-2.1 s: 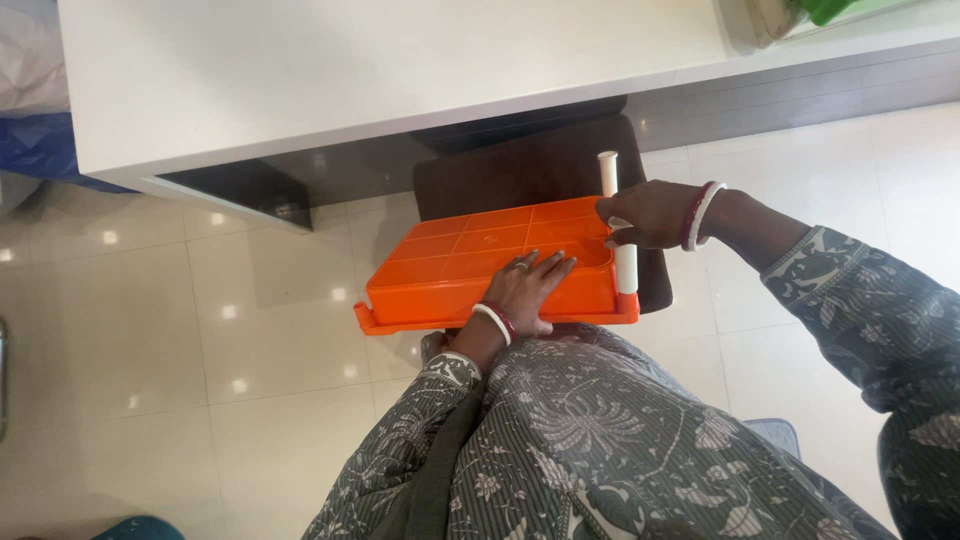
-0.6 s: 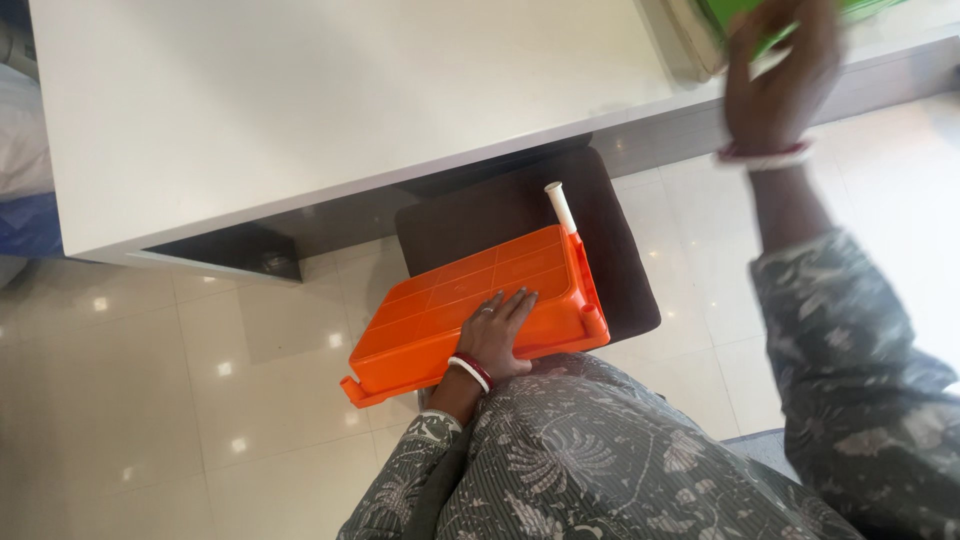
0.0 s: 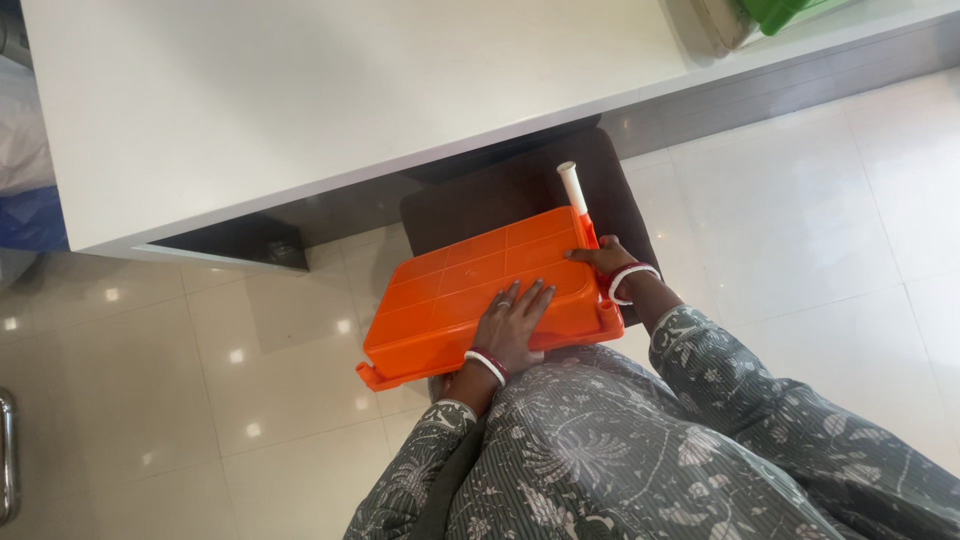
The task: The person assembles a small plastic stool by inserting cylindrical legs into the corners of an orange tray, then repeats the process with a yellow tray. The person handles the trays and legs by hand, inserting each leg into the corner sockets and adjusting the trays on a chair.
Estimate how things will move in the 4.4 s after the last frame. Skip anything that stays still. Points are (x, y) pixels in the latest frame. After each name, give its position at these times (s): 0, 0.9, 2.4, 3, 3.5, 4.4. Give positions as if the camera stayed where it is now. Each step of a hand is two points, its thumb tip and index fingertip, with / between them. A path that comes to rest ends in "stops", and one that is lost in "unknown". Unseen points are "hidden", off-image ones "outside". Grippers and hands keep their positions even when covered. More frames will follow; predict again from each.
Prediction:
orange plastic tray: (483, 297) (517, 302) (467, 290) (478, 285) (489, 287) (458, 267)
white plastic leg: (573, 187) (573, 187) (570, 239) (585, 238) (581, 223) (592, 219)
left hand: (545, 356)/(553, 285) (542, 257)/(516, 226) (552, 269)/(512, 222) (562, 269)/(524, 212) (560, 262)/(519, 202) (560, 241)/(520, 194)
right hand: (569, 252)/(596, 241) (572, 309)/(585, 252) (568, 257)/(584, 242) (586, 241)/(589, 268) (579, 233)/(598, 263) (622, 225)/(611, 239)

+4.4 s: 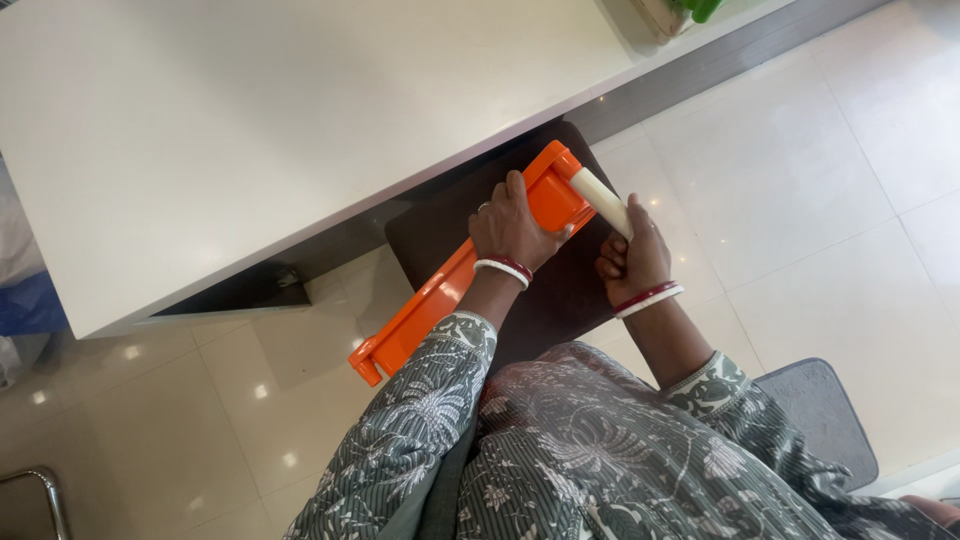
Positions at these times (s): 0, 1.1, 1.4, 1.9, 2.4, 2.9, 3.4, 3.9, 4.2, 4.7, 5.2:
orange plastic tray: (465, 270) (535, 280) (507, 261) (490, 248) (456, 257) (457, 261) (446, 279) (447, 282) (435, 287) (432, 288) (437, 277)
white plastic leg: (602, 201) (598, 170) (609, 160) (608, 159) (600, 173) (590, 187) (588, 196) (580, 201) (575, 205) (573, 213) (579, 222)
left hand: (569, 228)/(520, 184) (581, 228)/(524, 185) (573, 210)/(514, 169) (566, 204)/(511, 146) (558, 210)/(501, 153) (556, 232)/(509, 169) (550, 233)/(497, 170) (544, 240)/(500, 182) (540, 246)/(499, 189) (535, 249)/(495, 188) (538, 247)/(496, 182)
right hand: (634, 202)/(623, 218) (611, 172)/(632, 192) (618, 165)/(621, 170) (628, 168)/(625, 188) (618, 161)/(604, 183) (578, 204)/(595, 222) (594, 189)/(588, 211) (587, 205)/(588, 234) (577, 227)/(600, 222) (588, 217)/(574, 239) (591, 214)/(568, 240)

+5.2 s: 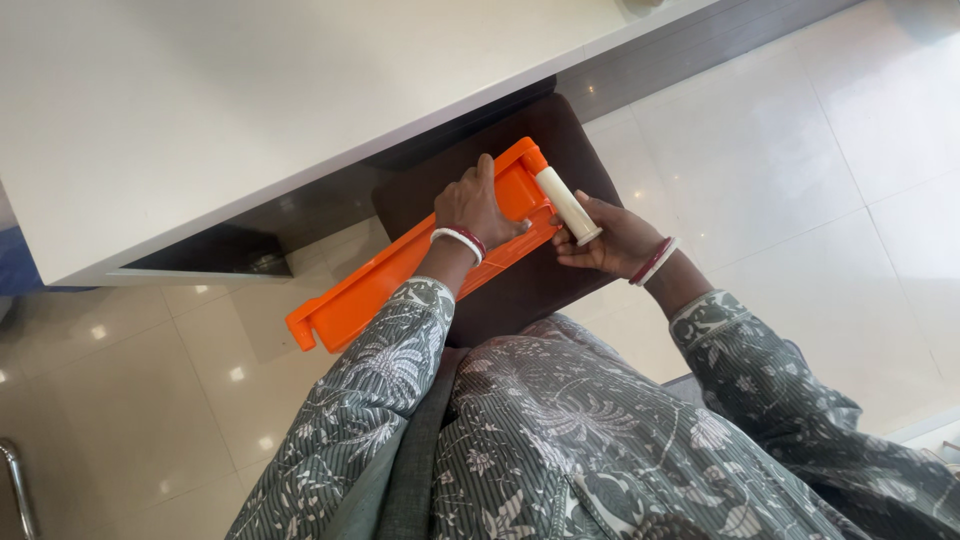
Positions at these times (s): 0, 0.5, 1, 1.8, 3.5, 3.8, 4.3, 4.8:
orange plastic tray: (425, 255) (423, 268) (407, 275) (415, 279) (462, 265) (431, 286) (471, 260) (522, 253)
white plastic leg: (569, 206) (567, 203) (566, 221) (564, 224) hidden hidden hidden hidden
left hand: (527, 228)/(488, 161) (530, 236)/(493, 169) (523, 246)/(488, 185) (521, 257)/(489, 190) (536, 232)/(477, 188) (529, 252)/(488, 208) (549, 345)/(537, 289) (364, 288)/(370, 282)
right hand: (581, 195)/(557, 221) (562, 223)/(577, 225) (577, 214)/(558, 240) (557, 244)/(577, 240) unknown

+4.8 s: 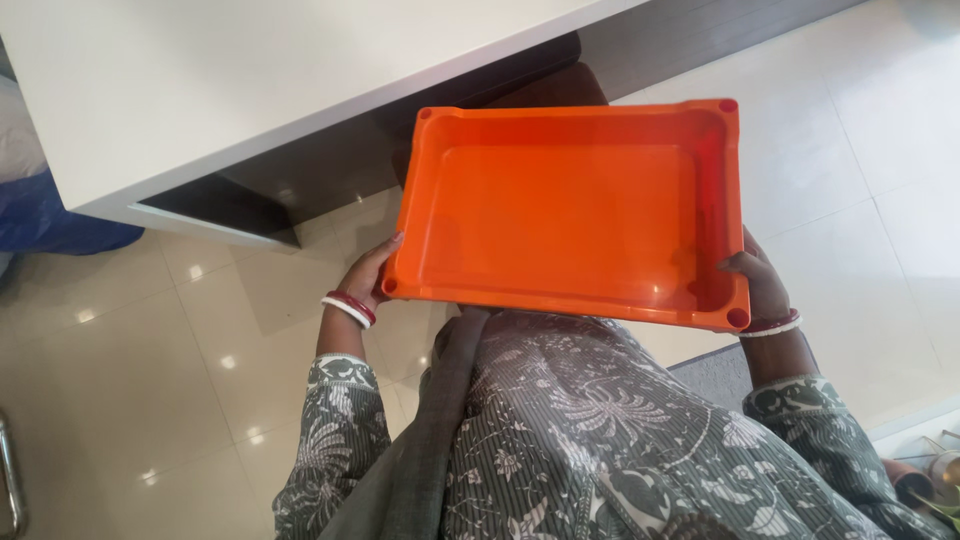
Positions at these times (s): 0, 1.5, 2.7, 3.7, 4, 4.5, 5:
orange plastic tray: (570, 213) (517, 215) (537, 209) (516, 216) (510, 216) (515, 213) (488, 232)
left hand: (403, 244)/(404, 243) (377, 303)/(375, 281) (430, 266)/(364, 228) (384, 246)/(359, 228) (365, 250)/(351, 248) (373, 278)/(361, 253) (389, 278)/(375, 259)
right hand: (723, 264)/(703, 212) (678, 190)/(642, 187) (674, 162)/(661, 156) (615, 177)/(607, 156) (610, 171)/(596, 154) (639, 168)/(621, 154) (594, 195)/(582, 178)

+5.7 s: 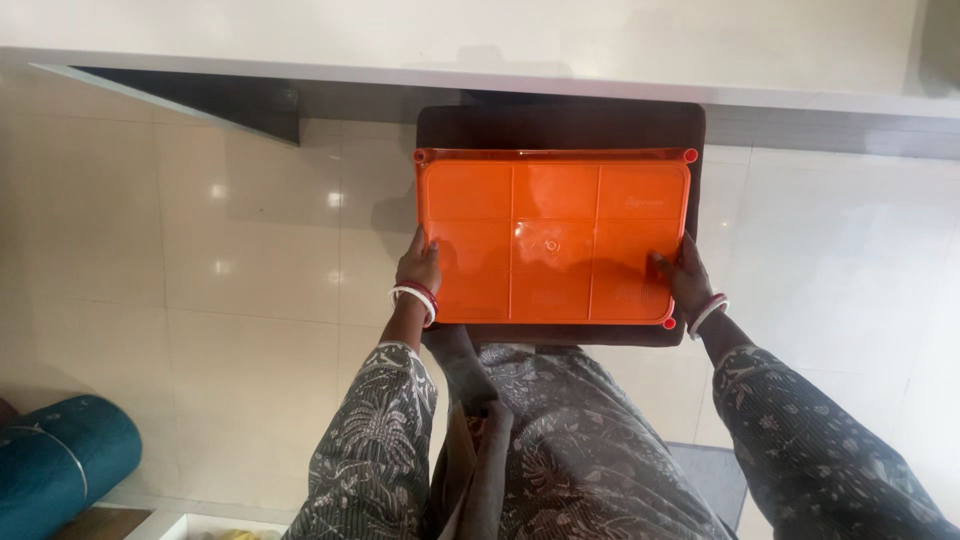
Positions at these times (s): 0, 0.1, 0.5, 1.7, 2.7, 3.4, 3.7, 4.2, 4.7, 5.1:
orange plastic tray: (552, 240) (553, 236) (758, 171) stops
white plastic leg: hidden hidden hidden hidden (765, 312) (752, 294) (767, 288) (746, 287) (754, 292) (757, 285)
left hand: (434, 243)/(422, 222) (440, 242)/(424, 222) (502, 269)/(492, 247) unknown

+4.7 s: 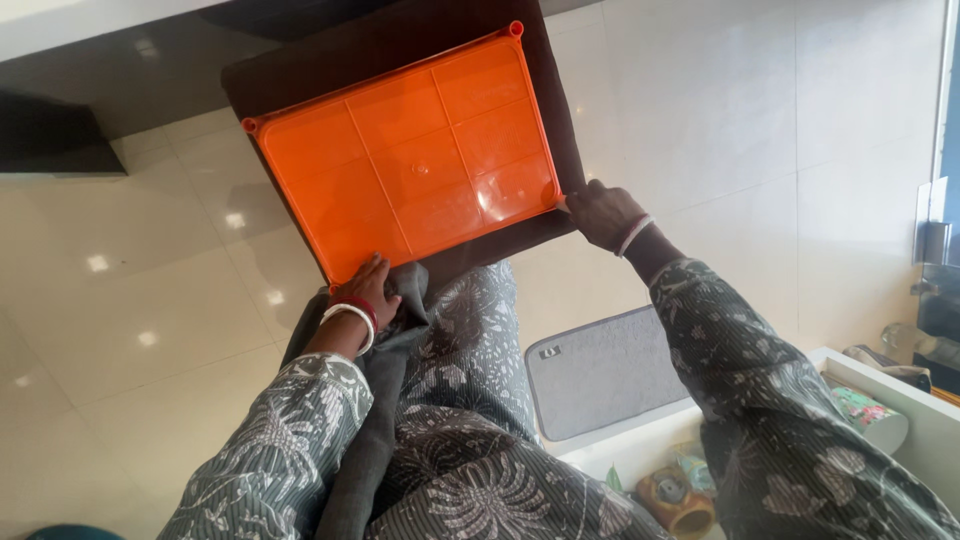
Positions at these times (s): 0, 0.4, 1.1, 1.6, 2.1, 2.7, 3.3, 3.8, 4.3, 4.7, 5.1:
white plastic leg: hidden hidden hidden hidden hidden outside outside outside (543, 99) (516, 49) (528, 48)
left hand: (398, 295)/(383, 254) (397, 296)/(382, 256) (391, 301)/(379, 256) (397, 304)/(385, 258) (423, 248)/(407, 203) outside outside outside (476, 242)/(450, 204) (457, 287)/(423, 256) (453, 287)/(420, 257)
right hand: (576, 214)/(575, 204) (569, 210)/(569, 205) (569, 202)/(570, 193) (563, 203)/(567, 196) (550, 183)/(575, 145) outside outside unknown

